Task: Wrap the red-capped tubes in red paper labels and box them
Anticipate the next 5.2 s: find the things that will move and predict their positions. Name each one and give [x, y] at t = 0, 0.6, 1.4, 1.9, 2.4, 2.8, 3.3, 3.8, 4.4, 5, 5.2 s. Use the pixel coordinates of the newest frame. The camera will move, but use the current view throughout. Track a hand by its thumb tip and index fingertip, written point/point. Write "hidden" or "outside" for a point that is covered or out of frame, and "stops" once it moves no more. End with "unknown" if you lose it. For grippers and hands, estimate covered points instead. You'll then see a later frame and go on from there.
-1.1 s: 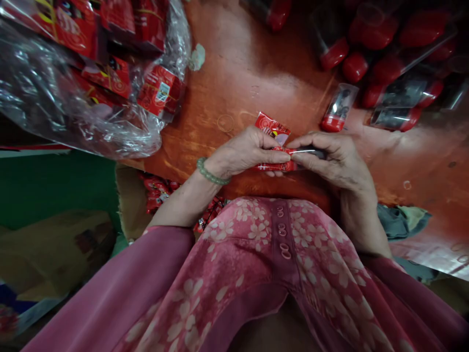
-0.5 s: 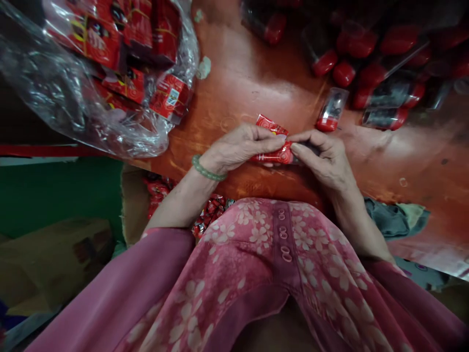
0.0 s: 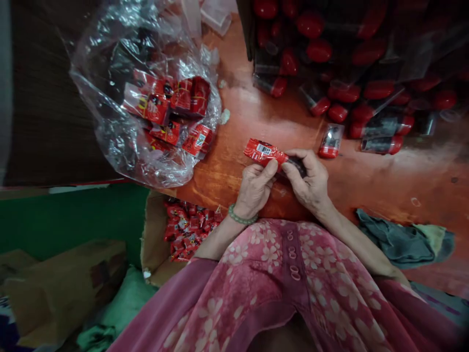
clear tube with red cap: [289, 163] [279, 158] [282, 157] [283, 155] [280, 155] [277, 156] [267, 170] hidden hidden hidden hidden
red printed sleeve label: [265, 153] [251, 140] [264, 138] [266, 139] [269, 146] [267, 151] [266, 170] hidden hidden hidden hidden
left hand: [279, 162]/[279, 170] [268, 148]/[273, 148] [280, 147]/[282, 148] [279, 149]/[288, 155] [285, 150]/[296, 149] [278, 150]/[295, 150] [274, 175]/[290, 173] unknown
right hand: [283, 165]/[284, 158] [279, 167]/[279, 157] [282, 163]/[280, 159] [283, 161]/[283, 156] [282, 166]/[283, 160] [282, 170]/[287, 163] [272, 190]/[280, 178] [273, 176]/[277, 154] [290, 173]/[280, 171] [337, 146]/[318, 136] [333, 151]/[315, 139]

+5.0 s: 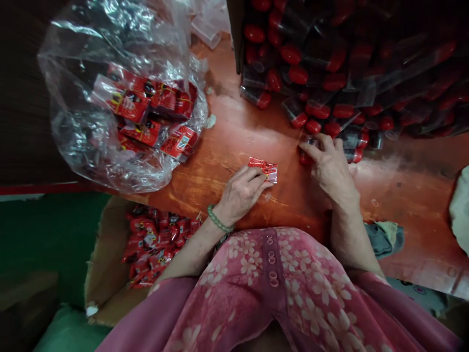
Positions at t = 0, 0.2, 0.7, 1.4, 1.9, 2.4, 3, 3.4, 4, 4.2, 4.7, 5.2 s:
clear tube with red cap: [309, 153] [307, 155] [304, 170] [296, 189] [295, 192] [292, 195] [291, 197] [287, 196] [294, 183] [291, 179] [294, 176] [292, 169]
red printed sleeve label: [264, 172] [264, 172] [263, 174] [273, 187] [276, 190] [275, 195] [275, 196] [278, 197] [271, 181] [272, 177] [273, 173] [275, 162]
left hand: [272, 184]/[268, 180] [266, 179]/[267, 178] [268, 181]/[262, 184] [274, 190]/[270, 191] [279, 194]/[272, 196] [280, 198]/[272, 199] [281, 199]/[272, 200] [281, 200]/[277, 199] [280, 185]/[278, 172] [283, 180]/[279, 180] [286, 178]/[281, 176] [280, 165]/[277, 180]
right hand: [314, 155]/[298, 146] [311, 159]/[295, 149] [295, 180]/[291, 168] [295, 196]/[286, 188] [293, 199]/[284, 190] [291, 199]/[282, 193] [296, 199]/[291, 200] [288, 198]/[282, 198] [286, 183]/[284, 183] [286, 179]/[284, 180] [286, 175]/[285, 169] [290, 168]/[287, 163]

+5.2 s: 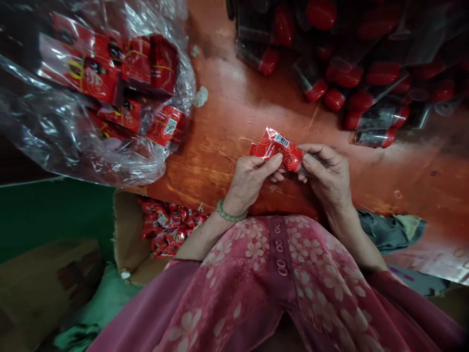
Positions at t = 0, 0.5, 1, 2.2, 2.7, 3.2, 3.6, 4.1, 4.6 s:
clear tube with red cap: [302, 159] [303, 166] [299, 163] [296, 151] [289, 153] [292, 148] [289, 141] [290, 135] [289, 141]
red printed sleeve label: [281, 150] [280, 158] [274, 154] [273, 138] [259, 131] [260, 129] [269, 124] [273, 114] [264, 117]
left hand: [287, 155]/[283, 171] [285, 164]/[283, 177] [291, 162]/[286, 166] [294, 151]/[287, 163] [284, 142]/[284, 151] [293, 137]/[291, 137] [304, 134]/[305, 137] [297, 124]/[298, 135] [292, 127]/[289, 128]
right hand: [300, 158]/[296, 151] [301, 162]/[297, 155] [296, 161]/[291, 153] [298, 145]/[293, 145] [291, 159]/[286, 147] [290, 158]/[291, 147] [295, 153]/[292, 148] [295, 146]/[292, 142] [288, 152]/[289, 144]

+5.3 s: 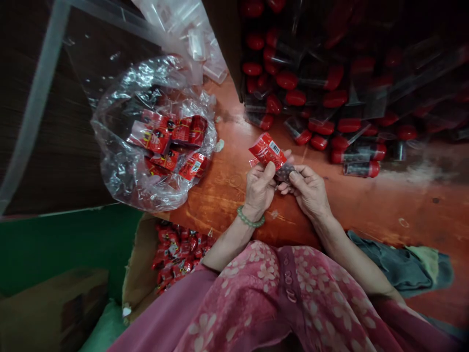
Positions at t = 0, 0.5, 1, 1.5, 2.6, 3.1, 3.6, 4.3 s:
clear tube with red cap: [280, 167] [281, 166] [282, 168] [274, 169] [239, 210] [176, 240] hidden hidden
red printed sleeve label: [268, 153] [272, 153] [274, 160] [264, 163] [240, 212] [177, 242] hidden hidden
red printed sleeve label: hidden hidden hidden hidden [261, 183] [263, 182] [270, 182] [277, 188]
left hand: [279, 163]/[289, 161] [283, 163]/[282, 162] [287, 167]/[294, 160] [277, 165]/[285, 164] [242, 210]/[245, 198] [187, 235]/[185, 223] unknown
right hand: [288, 175]/[287, 173] [284, 178]/[285, 175] [289, 178]/[288, 173] [284, 183]/[285, 174] [268, 197]/[273, 188] [271, 191]/[275, 186] [270, 200]/[272, 183] [292, 194]/[286, 190]

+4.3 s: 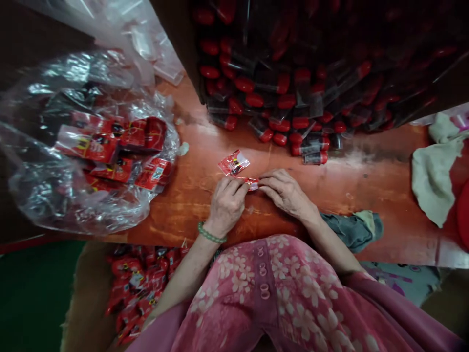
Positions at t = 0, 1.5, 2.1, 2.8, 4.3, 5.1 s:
clear tube with red cap: [315, 157] [271, 188] [273, 191] [267, 190] [238, 174] [234, 152]
red printed sleeve label: [249, 184] [250, 197] [255, 201] [256, 200] [215, 164] [215, 139]
left hand: [245, 189]/[251, 185] [260, 202]/[253, 202] [262, 203]/[259, 205] [263, 199]/[266, 200] [233, 165]/[238, 174] [227, 146]/[229, 155]
right hand: [263, 187]/[258, 185] [272, 195]/[274, 175] [274, 196]/[268, 182] [265, 198]/[260, 188] [241, 177]/[236, 176] [237, 157]/[234, 161]

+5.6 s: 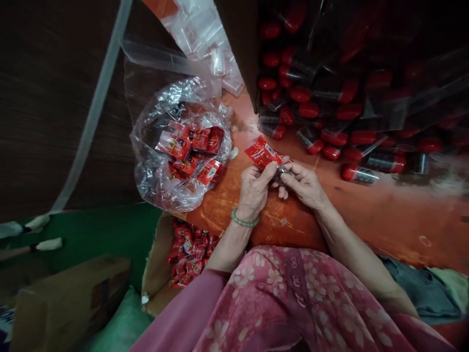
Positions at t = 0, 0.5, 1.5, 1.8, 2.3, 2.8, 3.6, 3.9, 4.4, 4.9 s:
red printed sleeve label: [263, 154] [262, 154] [265, 161] [269, 163] [273, 166] [270, 166] hidden hidden hidden hidden
red printed sleeve label: [281, 166] [281, 166] hidden hidden hidden hidden [281, 159] [274, 171] [278, 178] [280, 184]
left hand: [278, 161]/[284, 167] [273, 163]/[274, 165] [270, 163]/[283, 164] [277, 168]/[289, 166] [280, 171]/[292, 166] [280, 172]/[293, 171] [189, 250]/[182, 237] [267, 195]/[268, 178] [273, 184]/[276, 183] [281, 188]/[278, 191]
right hand: [279, 176]/[276, 176] [278, 173]/[275, 173] [277, 178]/[281, 167] [277, 180]/[288, 171] [277, 181]/[292, 173] [281, 176]/[289, 173] [282, 173]/[281, 169] [276, 181]/[274, 181] [285, 186]/[282, 188] [318, 186]/[318, 178]

